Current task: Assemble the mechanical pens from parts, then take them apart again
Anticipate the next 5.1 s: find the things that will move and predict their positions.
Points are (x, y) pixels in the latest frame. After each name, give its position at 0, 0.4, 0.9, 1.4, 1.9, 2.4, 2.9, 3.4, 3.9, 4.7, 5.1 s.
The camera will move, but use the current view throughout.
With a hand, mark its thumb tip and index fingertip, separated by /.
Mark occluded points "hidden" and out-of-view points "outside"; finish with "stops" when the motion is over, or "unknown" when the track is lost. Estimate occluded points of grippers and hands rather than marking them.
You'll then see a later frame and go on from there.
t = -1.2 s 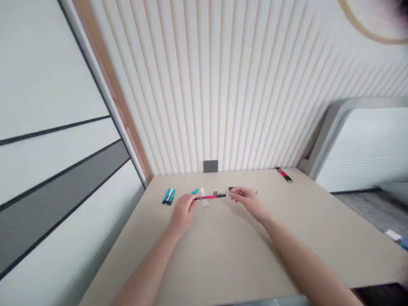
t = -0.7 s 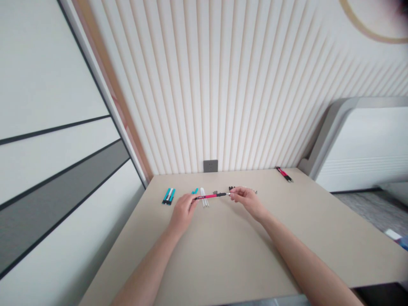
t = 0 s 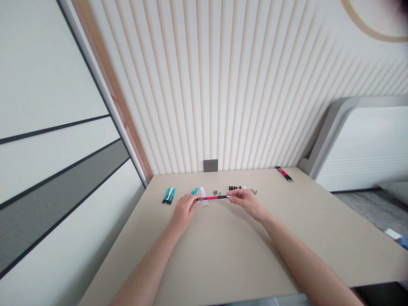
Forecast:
red and black pen: (212, 198) (212, 198) (213, 198) (212, 197) (213, 200) (209, 204) (212, 205) (212, 210) (213, 208) (220, 184) (250, 171)
silver cone pen tip: (228, 196) (228, 197) (229, 196) (228, 195) hidden hidden hidden (214, 233) (215, 231) hidden hidden
left hand: (198, 202)/(201, 200) (199, 202)/(201, 200) (199, 202)/(202, 200) (199, 202)/(202, 200) (200, 202)/(202, 200) (203, 199)/(200, 190) (213, 208)/(209, 189) (213, 210)/(209, 189) (213, 209)/(207, 188) (201, 200)/(198, 188) (202, 202)/(206, 199)
right hand: (229, 199)/(227, 196) (229, 198)/(227, 199) (228, 199)/(226, 197) (229, 197)/(226, 197) (228, 200)/(232, 211) (219, 219)/(224, 226) (214, 221)/(217, 229) (214, 224)/(218, 231) (214, 221)/(219, 228) (229, 194)/(226, 195) (256, 179)/(255, 179)

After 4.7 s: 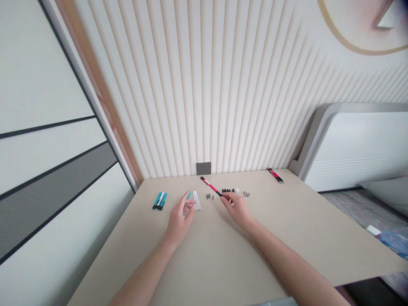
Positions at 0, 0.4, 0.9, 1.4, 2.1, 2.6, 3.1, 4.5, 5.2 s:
red and black pen: (213, 188) (243, 174) (270, 176) stops
left hand: (194, 205)/(191, 192) (194, 207)/(199, 204) (196, 210)/(200, 209) (197, 210)/(201, 210) (197, 211)/(202, 211) (198, 212)/(202, 211) (197, 212)/(202, 212) (159, 205)/(163, 204) (161, 204)/(161, 204)
right hand: (222, 198)/(220, 198) (249, 182)/(248, 181) (275, 182)/(275, 184) (277, 182)/(277, 184) (279, 182)/(278, 184) (279, 182)/(278, 183) (278, 182)/(279, 183) (226, 200)/(224, 203) (233, 197)/(229, 195)

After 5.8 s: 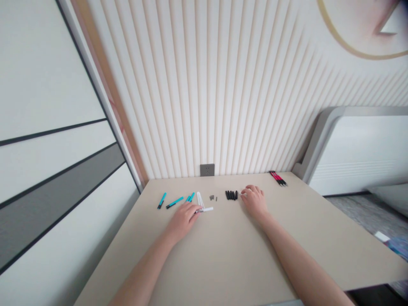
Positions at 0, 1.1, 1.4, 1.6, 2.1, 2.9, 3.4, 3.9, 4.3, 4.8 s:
small white plastic pen insert: (242, 195) (217, 208) (217, 213) hidden hidden hidden hidden hidden hidden hidden
right hand: (243, 195)/(242, 194) (219, 212)/(214, 207) (217, 216)/(213, 213) (217, 216)/(213, 216) (218, 213)/(214, 214) (217, 215)/(213, 212) (231, 199)/(227, 200) (216, 211)/(210, 206) (211, 214)/(209, 213) (219, 212)/(219, 216)

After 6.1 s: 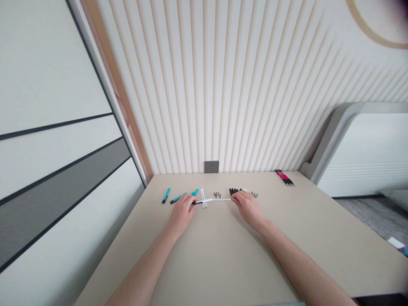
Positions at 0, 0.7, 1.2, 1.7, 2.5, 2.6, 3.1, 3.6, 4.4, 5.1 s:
small metal spring: hidden (220, 195) (220, 195) (220, 195) (221, 197) (221, 200) (226, 200) (229, 203) (228, 197) (223, 204)
right hand: (234, 198)/(232, 201) (227, 204)/(223, 206) (226, 203)/(224, 202) (225, 202)/(221, 202) (222, 203)/(220, 204) (224, 204)/(221, 207) (227, 203)/(224, 204) (234, 197)/(232, 197) (231, 198)/(228, 196) (226, 203)/(223, 207)

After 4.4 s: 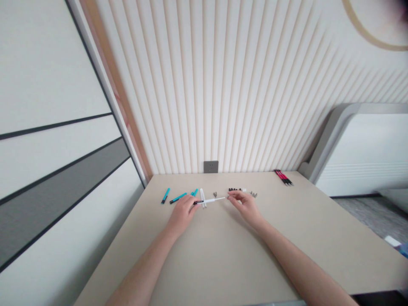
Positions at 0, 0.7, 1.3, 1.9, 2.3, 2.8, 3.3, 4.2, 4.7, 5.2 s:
small metal spring: (228, 197) (222, 204) (220, 194) (221, 196) (221, 198) (222, 198) (221, 198) (220, 196) hidden hidden
black pen grip section: (240, 191) (240, 191) (240, 192) (240, 193) (240, 193) (241, 195) (241, 188) (229, 194) (221, 201) (221, 203)
right hand: (230, 198)/(228, 195) (225, 203)/(223, 207) (234, 200)/(229, 199) (241, 198)/(240, 196) (242, 197)/(240, 196) (242, 197)/(239, 196) (246, 192)/(241, 188) (236, 194)/(230, 193) (228, 202)/(222, 201) (225, 204)/(222, 203)

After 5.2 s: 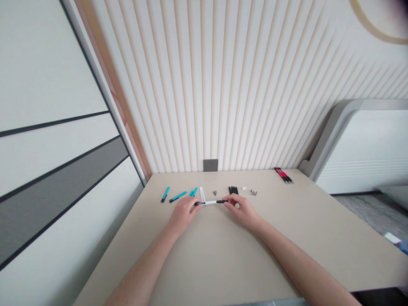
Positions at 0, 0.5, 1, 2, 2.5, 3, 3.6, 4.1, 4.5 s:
left hand: (202, 206)/(202, 205) (201, 206)/(203, 205) (204, 209)/(205, 208) (203, 209)/(203, 208) (204, 209)/(203, 208) (204, 209)/(203, 209) (200, 204)/(200, 198) stops
right hand: (225, 203)/(222, 202) (225, 204)/(222, 200) (226, 202)/(229, 218) (227, 203)/(229, 213) (226, 202)/(230, 216) (226, 204)/(226, 212) stops

